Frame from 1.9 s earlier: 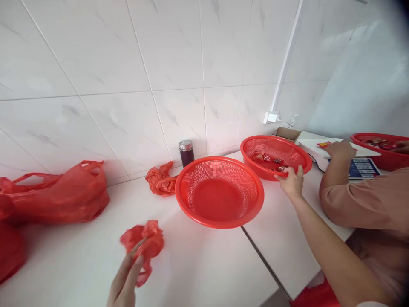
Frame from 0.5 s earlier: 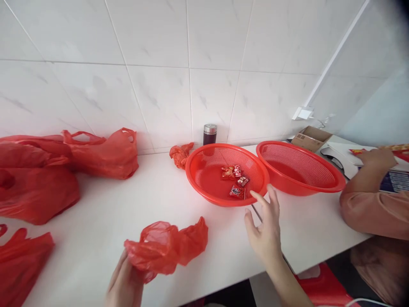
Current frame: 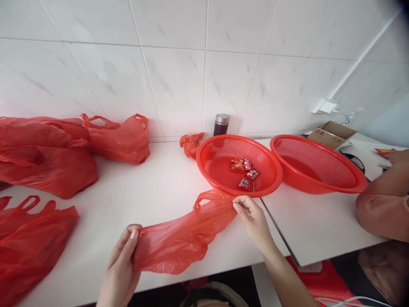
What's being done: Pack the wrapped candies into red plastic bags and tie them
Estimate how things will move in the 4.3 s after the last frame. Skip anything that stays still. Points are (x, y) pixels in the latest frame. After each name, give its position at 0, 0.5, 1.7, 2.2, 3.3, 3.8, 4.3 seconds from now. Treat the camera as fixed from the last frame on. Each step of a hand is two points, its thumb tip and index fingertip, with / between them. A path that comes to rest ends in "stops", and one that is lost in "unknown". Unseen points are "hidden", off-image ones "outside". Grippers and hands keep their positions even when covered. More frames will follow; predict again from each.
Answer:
small red plastic bag: (182, 239) (188, 245) (201, 220) (198, 225) (214, 227) stops
red candy with black-and-white label: (245, 183) (245, 183) (245, 183) (245, 183) (223, 199) (221, 214) (221, 214)
left hand: (140, 231)/(142, 237) (192, 239)/(190, 214) (181, 217)/(190, 207) (161, 220)/(168, 194) (182, 218)/(178, 201) (183, 223)/(178, 203) (178, 228)/(172, 208)
right hand: (235, 203)/(233, 205) (222, 211)/(216, 215) (205, 243)/(196, 232) (215, 221)/(208, 226) (220, 200)/(215, 190) (245, 171)/(240, 155) (246, 168)/(245, 165)

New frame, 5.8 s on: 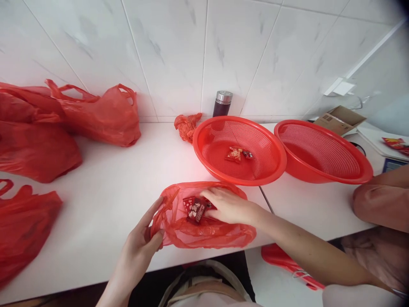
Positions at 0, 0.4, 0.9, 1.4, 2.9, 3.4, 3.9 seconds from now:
small red plastic bag: (204, 218) (202, 216) (204, 215) (202, 216) (193, 226) (172, 234) (145, 224)
red and gold wrapped candy: (235, 154) (235, 154) (233, 156) (208, 213) (207, 212) hidden hidden
left hand: (167, 226)/(162, 199) (165, 225)/(160, 197) (166, 222)/(146, 196) (163, 218)/(156, 205) (141, 224)/(145, 217) (80, 209)/(88, 177) unknown
right hand: (209, 210)/(199, 200) (228, 210)/(207, 199) (236, 165)/(230, 152) (213, 226)/(199, 205) (241, 221)/(230, 217) (270, 190)/(258, 184) (257, 136)/(227, 134)

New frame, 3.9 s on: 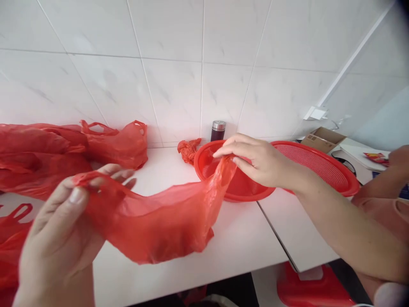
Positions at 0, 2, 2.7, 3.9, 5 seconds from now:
small red plastic bag: (163, 223) (187, 218) (173, 228) (154, 250) (162, 226)
right hand: (237, 159)/(217, 159) (204, 233)/(196, 217) (175, 188)/(181, 171) (113, 182)/(138, 175) (171, 189)/(171, 190)

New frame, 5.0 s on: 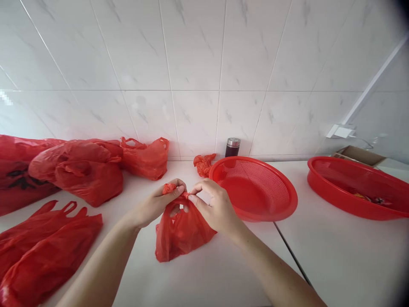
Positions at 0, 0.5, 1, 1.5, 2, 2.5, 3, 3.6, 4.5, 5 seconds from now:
small red plastic bag: (182, 230) (188, 236) (180, 237) (187, 232) (188, 227) (184, 241) (186, 242) (202, 246) (201, 246) (176, 243)
left hand: (185, 186)/(183, 200) (173, 211)/(184, 209) (154, 222)/(159, 228) (173, 213)/(177, 215) (179, 206)/(176, 209) (174, 204)/(173, 212) (167, 196)/(173, 208) (200, 240)/(197, 211) (196, 236)/(190, 233) (167, 240)/(162, 235)
right hand: (191, 198)/(191, 199) (189, 197)/(183, 194) (221, 210)/(218, 221) (199, 211)/(195, 212) (206, 211)/(205, 215) (213, 242)/(213, 258) (224, 233)/(214, 235) (200, 218)/(197, 218) (193, 214)/(195, 217) (187, 224)/(180, 214)

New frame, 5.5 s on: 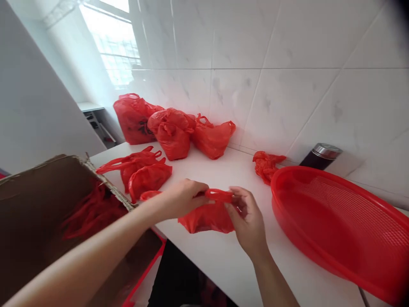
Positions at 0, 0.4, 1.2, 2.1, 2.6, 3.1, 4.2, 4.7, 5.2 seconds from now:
small red plastic bag: (208, 215) (43, 208) (100, 213) (96, 205) hidden hidden hidden hidden hidden
tied red plastic bag: (150, 179) (150, 179) (150, 179) (89, 166) (110, 220) (110, 213) hidden hidden hidden
tied red plastic bag: (133, 171) (133, 171) (133, 171) (133, 171) (133, 171) (133, 171) (95, 232) (102, 227) (110, 221)
left hand: (213, 199)/(201, 203) (59, 167)/(73, 175) (104, 190)/(105, 191) (78, 161)/(88, 159) (115, 224)/(116, 225) unknown
right hand: (230, 202)/(230, 189) (169, 213)/(165, 208) (151, 222)/(146, 214) (153, 223)/(148, 217) (153, 223)/(148, 216) (152, 223)/(147, 216) (153, 223)/(147, 224) stops

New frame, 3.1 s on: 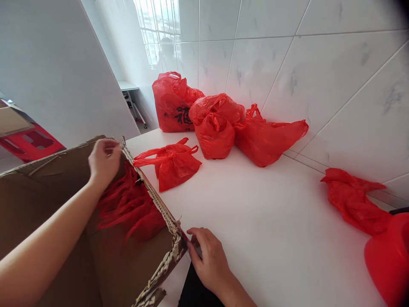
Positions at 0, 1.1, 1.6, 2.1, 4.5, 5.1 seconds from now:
tied red plastic bag: (177, 170) (129, 236) (137, 235) (146, 234) hidden hidden
tied red plastic bag: (174, 153) (174, 153) (174, 153) (174, 153) (154, 239) (150, 235)
right hand: (192, 245)/(187, 235) (193, 246)/(187, 246) stops

